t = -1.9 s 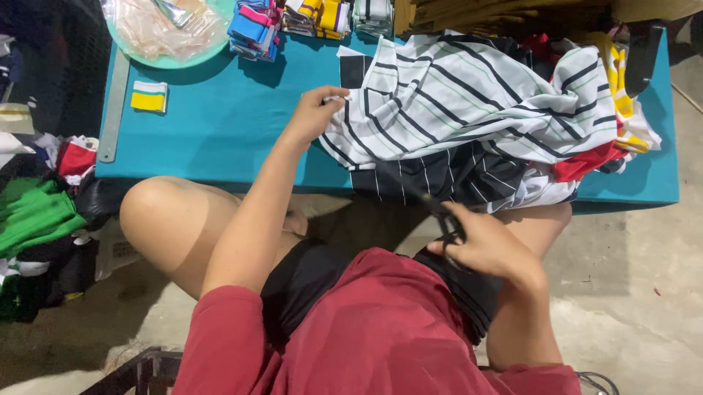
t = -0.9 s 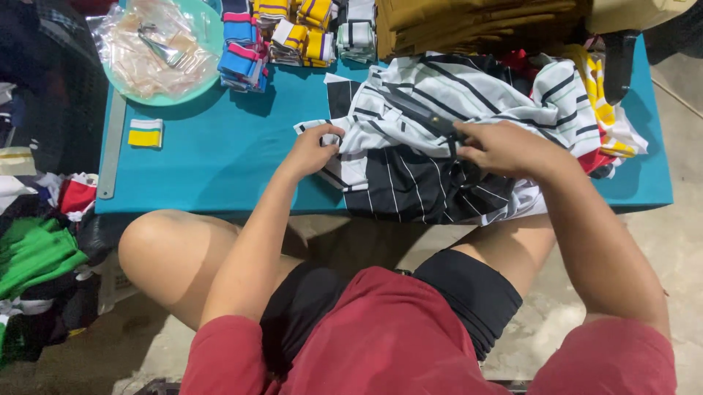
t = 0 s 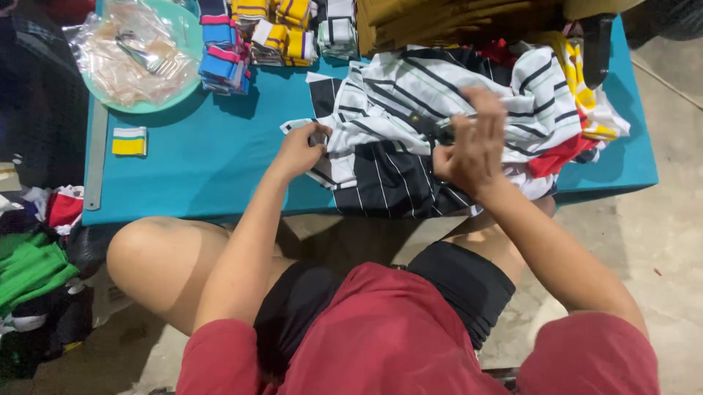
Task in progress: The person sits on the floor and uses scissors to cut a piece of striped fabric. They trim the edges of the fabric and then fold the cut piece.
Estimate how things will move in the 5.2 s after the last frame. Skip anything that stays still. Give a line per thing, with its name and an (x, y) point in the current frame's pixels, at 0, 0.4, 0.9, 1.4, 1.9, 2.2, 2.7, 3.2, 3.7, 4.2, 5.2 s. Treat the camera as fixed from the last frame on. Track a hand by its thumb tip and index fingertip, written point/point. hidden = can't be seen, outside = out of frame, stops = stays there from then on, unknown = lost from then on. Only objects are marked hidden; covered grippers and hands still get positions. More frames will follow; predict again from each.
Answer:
large black scissors: (417, 122) (417, 122) (417, 122) (417, 122) (417, 122) (417, 122) (417, 122) (399, 109) (394, 110) (399, 94) (412, 121)
large white fabric with black stripes: (445, 101) (449, 103) (449, 106) (447, 104) (448, 99) (448, 99) (450, 100) (453, 102) (455, 107) (462, 102) (447, 95)
left hand: (323, 149)/(329, 132) (323, 151)/(328, 131) (539, 374)/(574, 347) unknown
right hand: (451, 138)/(451, 123) (414, 146)/(402, 141) (387, 155)/(373, 133) (378, 148)/(366, 126) (385, 152)/(366, 132) (384, 176)/(371, 180) (413, 182)/(422, 155) (400, 122)/(400, 98) (401, 113)/(403, 102) (406, 113)/(412, 92) (430, 140)/(440, 112)

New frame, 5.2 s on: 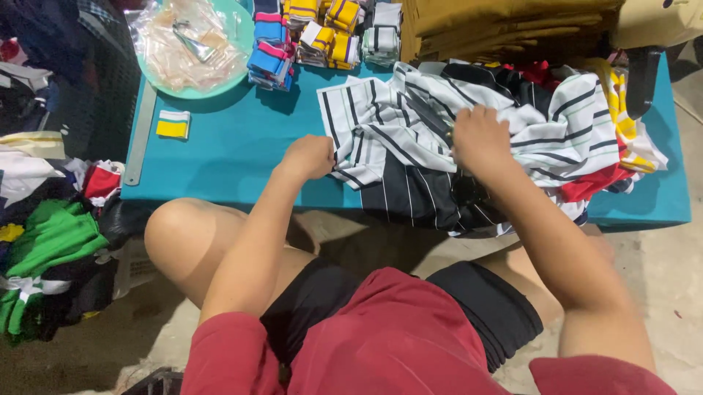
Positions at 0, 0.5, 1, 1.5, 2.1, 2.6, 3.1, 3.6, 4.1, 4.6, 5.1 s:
large black scissors: (442, 128) (450, 129) (467, 130) (432, 114) (367, 184) (356, 202) (383, 183) (454, 100) (503, 75) (449, 118) (404, 144)
large white fabric with black stripes: (483, 106) (480, 110) (481, 112) (487, 126) (487, 126) (487, 126) (487, 126) (491, 121) (466, 127) (478, 121) (474, 128)
left hand: (329, 159)/(326, 162) (337, 159)/(336, 160) (339, 161)/(337, 162) (411, 188)/(416, 170) (350, 119)/(381, 133) (339, 119)/(349, 139) (356, 117)/(380, 142) (341, 177)/(354, 171) (336, 136)/(305, 128) (325, 120)/(320, 125) (327, 125)/(344, 117)
right hand: (457, 149)/(470, 123) (472, 166)/(479, 139) (492, 160)/(493, 142) (435, 141)/(436, 148) (380, 199)/(373, 208) (364, 223)/(365, 203) (409, 239)/(380, 200) (444, 149)/(469, 108) (486, 130)/(516, 95) (467, 136)/(460, 125) (441, 160)/(413, 161)

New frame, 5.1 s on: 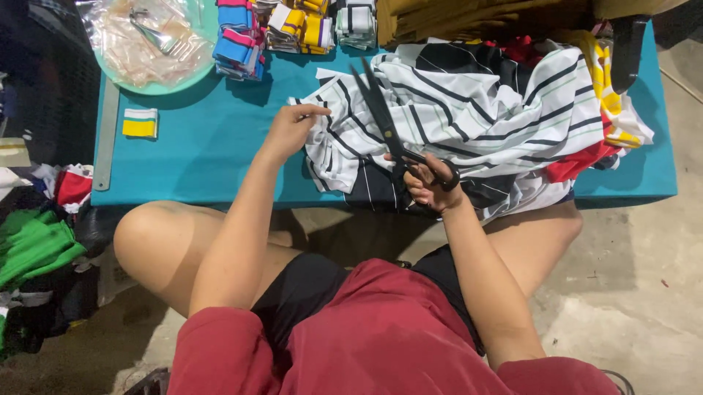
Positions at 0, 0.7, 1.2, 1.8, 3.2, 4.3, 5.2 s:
large black scissors: (390, 136) (399, 132) (404, 133) (385, 174) (364, 177) stops
left hand: (311, 120)/(328, 111) (316, 129)/(337, 113) (315, 125)/(334, 110) (327, 115)/(328, 80) (339, 141)/(335, 74) (349, 136)/(339, 74) (352, 147)/(336, 71)
right hand: (429, 151)/(401, 154) (426, 157)/(393, 144) (412, 170)/(400, 145) (411, 202)/(380, 186) (375, 230)/(360, 188) (365, 228)/(363, 188) (367, 231)/(364, 185)

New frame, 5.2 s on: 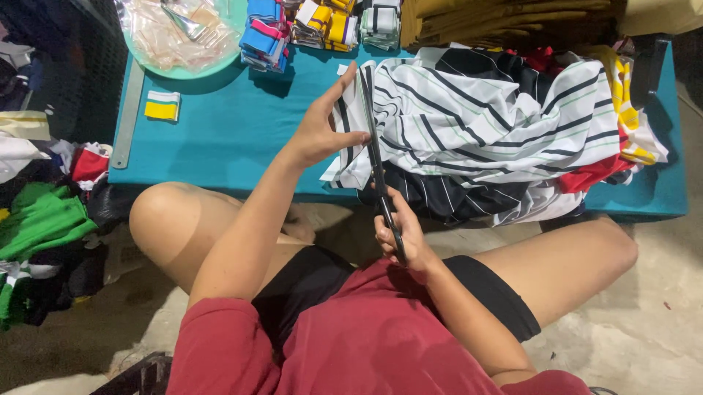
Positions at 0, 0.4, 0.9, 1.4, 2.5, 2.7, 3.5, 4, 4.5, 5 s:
large black scissors: (379, 173) (379, 174) (379, 175) (376, 173) (386, 171) (385, 172) (387, 169) (385, 170) (386, 167) (397, 156)
left hand: (366, 145)/(356, 67) (368, 148)/(357, 70) (369, 150)/(358, 71) (355, 107)/(354, 71) (361, 114)/(371, 110) (361, 115)/(369, 109) (367, 117)/(376, 108) (372, 115)/(381, 108) (373, 124)/(381, 115) (366, 132)/(359, 134)
right hand: (377, 230)/(375, 184) (375, 228)/(376, 187) (373, 230)/(377, 187) (371, 229)/(374, 187) (381, 228)/(379, 183) (381, 227)/(379, 185) (374, 222)/(380, 187) (371, 221)/(379, 186) (372, 214)/(380, 182) (391, 202)/(407, 163)

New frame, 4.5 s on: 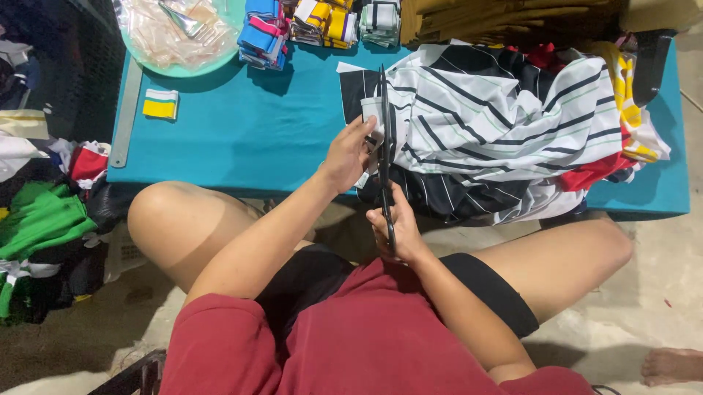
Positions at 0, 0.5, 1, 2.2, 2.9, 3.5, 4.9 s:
large black scissors: (386, 165) (397, 154) (464, 106) (456, 111) stops
large white fabric with black stripes: (485, 121) (497, 138) stops
narrow white striped fabric strip: hidden (351, 157) (348, 162) (378, 158) (374, 160) (383, 162) (381, 150)
left hand: (373, 121)/(380, 113) (366, 130)/(358, 132) (360, 140)/(340, 142) (301, 96)/(285, 65) (338, 127)/(370, 104) (384, 144)/(395, 141) (302, 139)/(289, 131)
right hand: (372, 212)/(379, 180) (390, 200)/(407, 161) (495, 143)/(487, 112) (416, 187)/(398, 174) (395, 188)/(386, 174) (379, 178)/(385, 132) (424, 157)/(422, 158)

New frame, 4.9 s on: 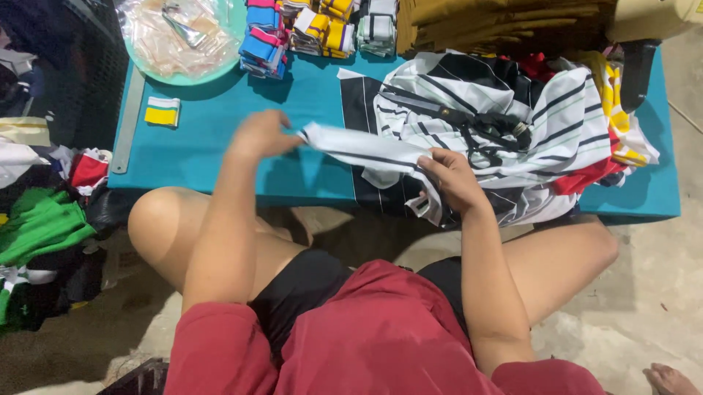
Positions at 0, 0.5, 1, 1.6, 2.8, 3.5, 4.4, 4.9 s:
narrow white striped fabric strip: (379, 154) (399, 165) (395, 177) (397, 175) (396, 167) (388, 176) (394, 177) (398, 177)
left hand: (301, 142)/(288, 135) (393, 159)/(389, 148) (379, 158)/(378, 156) (376, 145)/(374, 135) (377, 144)/(370, 138) (388, 171)/(404, 167) (396, 170)/(390, 176) (393, 179)/(387, 176)
right hand: (422, 161)/(420, 162) (413, 163)/(412, 163) (411, 176)/(415, 170) (422, 163)/(422, 160) (427, 175)/(421, 157) (401, 176)/(398, 169) (406, 168)/(400, 156) (407, 184)/(407, 161)

